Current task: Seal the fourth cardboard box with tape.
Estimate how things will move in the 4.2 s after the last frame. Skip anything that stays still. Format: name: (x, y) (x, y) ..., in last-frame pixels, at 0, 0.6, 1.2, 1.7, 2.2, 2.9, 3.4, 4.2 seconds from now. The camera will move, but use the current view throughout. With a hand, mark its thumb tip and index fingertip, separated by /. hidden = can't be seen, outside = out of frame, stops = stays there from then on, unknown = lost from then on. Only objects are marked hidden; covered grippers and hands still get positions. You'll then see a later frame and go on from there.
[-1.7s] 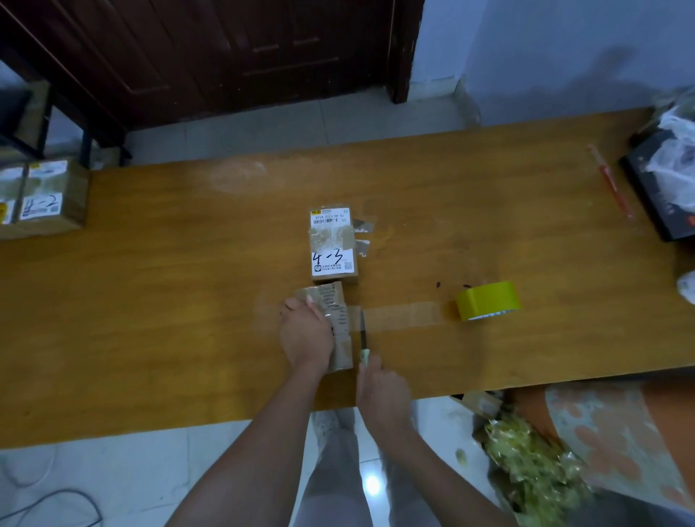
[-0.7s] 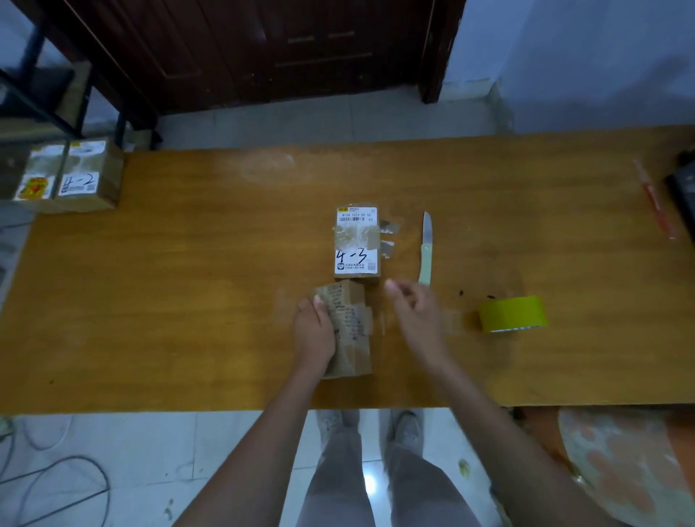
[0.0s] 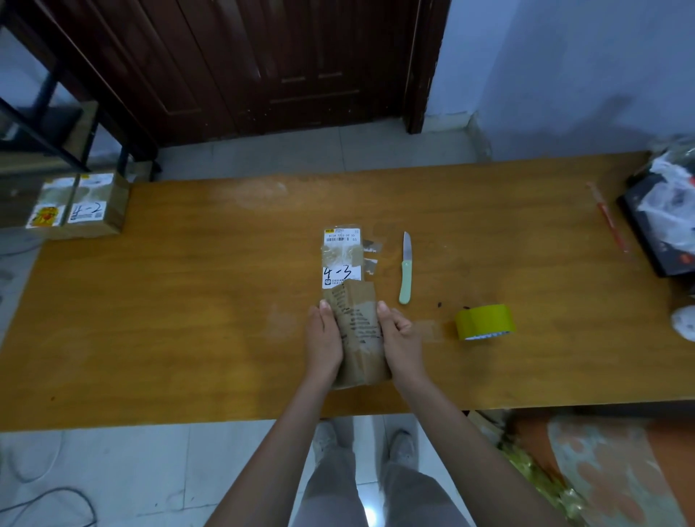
brown cardboard box marked 4-1: (357, 332) (361, 336) (351, 316) (344, 295) (354, 324) (337, 337) stops
yellow tape roll: (483, 322) (483, 322) (483, 322) (483, 322) (483, 322) (474, 323) (444, 324) (472, 280)
left hand: (322, 300)/(338, 315) (355, 306)/(358, 316) (328, 286)/(345, 299) (309, 278)/(344, 281) (343, 299)/(347, 308) (321, 326)/(311, 328) (380, 329)/(400, 297) (362, 318)/(362, 313)
right hand: (378, 304)/(363, 321) (388, 303)/(372, 319) (363, 294)/(360, 319) (367, 267)/(347, 274) (377, 303)/(371, 310) (449, 329)/(477, 325) (422, 333)/(450, 324) (458, 280)/(495, 279)

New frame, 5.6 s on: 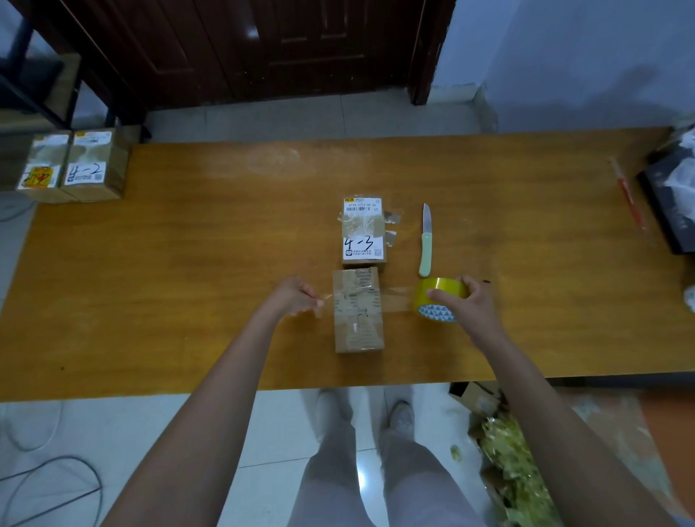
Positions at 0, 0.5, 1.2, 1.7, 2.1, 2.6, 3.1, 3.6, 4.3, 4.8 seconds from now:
brown cardboard box marked 4-1: (358, 310) (358, 310) (367, 302) (374, 318) (380, 320) (378, 319) (378, 319) (382, 321) (388, 314) (392, 307)
yellow tape roll: (441, 299) (436, 300) (454, 301) (463, 316) (475, 320) (472, 320) (463, 316) (467, 309) (469, 311) (490, 311)
left hand: (321, 303)/(314, 302) (324, 304)/(319, 297) (394, 321)/(341, 294) (406, 337)/(333, 309) (360, 311)/(345, 297) (348, 316)/(353, 306) (346, 308)/(352, 309) (348, 313)/(353, 315) (392, 313)/(367, 305) (415, 326)/(369, 293)
right hand: (427, 291)/(448, 280) (423, 292)/(447, 279) (433, 291)/(456, 282) (442, 306)/(470, 288) (452, 307)/(476, 298) (453, 309)/(476, 297) (446, 307)/(468, 296) (450, 302)/(473, 300) (449, 304)/(474, 293) (464, 302)/(487, 288)

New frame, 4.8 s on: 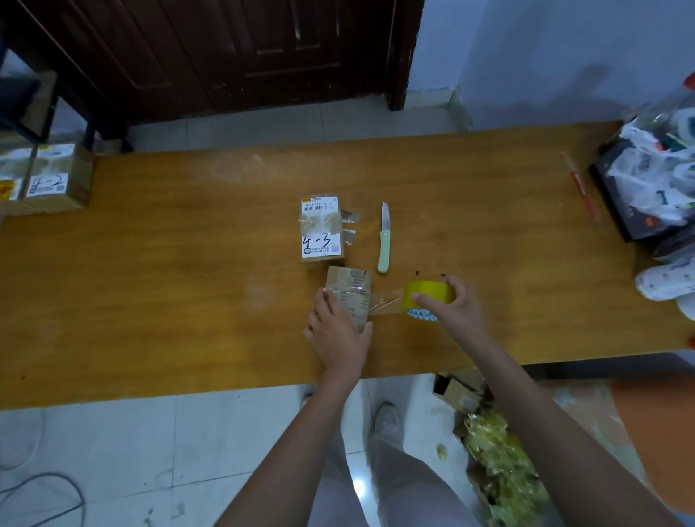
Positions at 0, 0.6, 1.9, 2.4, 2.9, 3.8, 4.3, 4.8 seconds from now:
brown cardboard box marked 4-1: (349, 303) (350, 303) (284, 230) (214, 203) (229, 178) (326, 229) (300, 241) (254, 193)
yellow tape roll: (428, 300) (430, 305) (405, 225) (386, 216) (360, 207) (348, 218) (341, 223) (402, 195)
left hand: (370, 320)/(325, 290) (372, 321)/(324, 292) (303, 242)/(259, 224) (208, 211)/(238, 205) (183, 189)/(250, 165) (332, 246)/(321, 232) (322, 259)/(306, 253) (251, 216)/(256, 209)
right hand: (413, 294)/(437, 280) (415, 300)/(437, 294) (422, 234)/(424, 204) (423, 211)/(400, 190) (395, 204)/(366, 175) (384, 222)/(378, 201) (355, 233)/(351, 197) (437, 189)/(415, 165)

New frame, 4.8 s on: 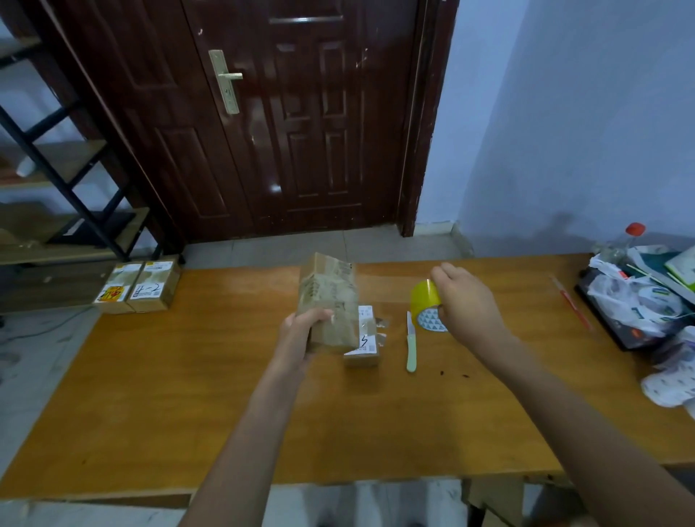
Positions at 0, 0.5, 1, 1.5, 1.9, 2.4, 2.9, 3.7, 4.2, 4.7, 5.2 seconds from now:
brown cardboard box marked 4-1: (329, 301) (329, 302) (346, 287) (367, 299) (360, 316) (325, 294) (325, 288) (368, 282) (368, 303) (353, 312) (325, 282)
yellow tape roll: (432, 305) (417, 311) (395, 317) (416, 317) (434, 316) (444, 289) (426, 301) (438, 304) (445, 306) (399, 298) (440, 293)
left hand: (330, 316)/(325, 312) (321, 313)/(338, 299) (331, 298)/(367, 287) (343, 313)/(355, 318) (381, 338)/(353, 327) (329, 308)/(328, 308) (321, 300)/(332, 293) (357, 291)/(377, 289) (380, 324)/(359, 307) (365, 325)/(348, 316) (322, 296)/(327, 289)
right hand: (456, 302)/(440, 286) (432, 305)/(417, 291) (393, 295)/(386, 277) (402, 314)/(397, 294) (390, 322)/(386, 293) (460, 288)/(447, 274) (444, 294)/(430, 278) (394, 296)/(388, 277) (403, 291)/(400, 285) (416, 310)/(414, 289) (462, 288)/(450, 273)

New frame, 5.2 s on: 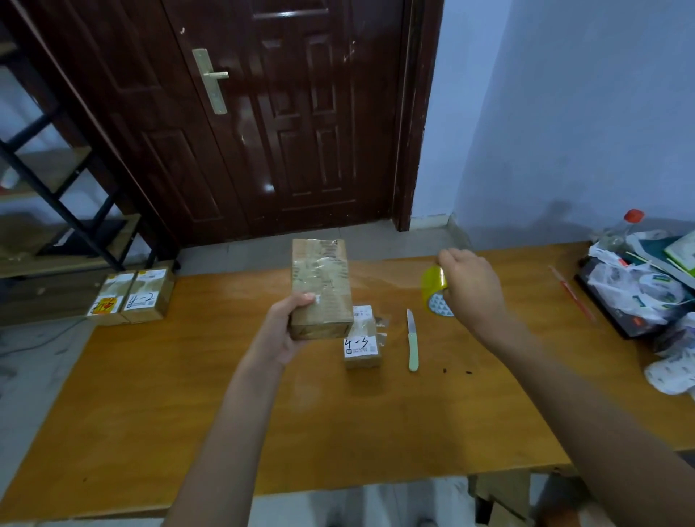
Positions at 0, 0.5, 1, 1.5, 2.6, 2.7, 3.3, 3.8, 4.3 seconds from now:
brown cardboard box marked 4-1: (321, 287) (315, 287) (321, 290) (325, 293) (356, 296) (356, 298) (366, 312) (355, 299) (317, 282)
yellow tape roll: (440, 291) (431, 297) (417, 303) (394, 313) (436, 316) (440, 320) (445, 323) (424, 287) (454, 290)
left hand: (319, 301)/(325, 293) (305, 301)/(322, 291) (305, 307)/(323, 293) (310, 308)/(338, 290) (343, 324)/(365, 308) (344, 320)/(364, 310) (385, 342)/(365, 328) (354, 312)/(359, 308) (299, 297)/(319, 283)
right hand: (462, 286)/(450, 271) (446, 293)/(434, 278) (436, 296)/(422, 284) (414, 308)/(400, 298) (394, 301)/(388, 293) (398, 300)/(391, 292) (398, 299)/(394, 291) (450, 297)/(444, 279) (475, 287)/(463, 270)

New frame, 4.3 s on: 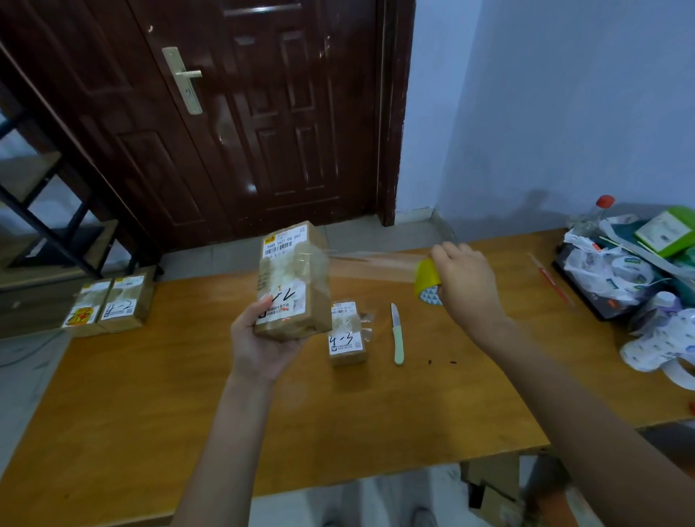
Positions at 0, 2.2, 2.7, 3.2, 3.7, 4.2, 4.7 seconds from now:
brown cardboard box marked 4-1: (293, 281) hidden hidden hidden (371, 401) (375, 402) (353, 400)
yellow tape roll: (432, 283) (367, 286) (410, 368) (416, 390) (407, 390) stops
right hand: (452, 279)/(440, 262) (385, 283)/(374, 286) (423, 363)/(408, 343) (427, 390)/(414, 369) (420, 389)/(406, 367) (421, 391)/(408, 367) (428, 385)/(413, 368)

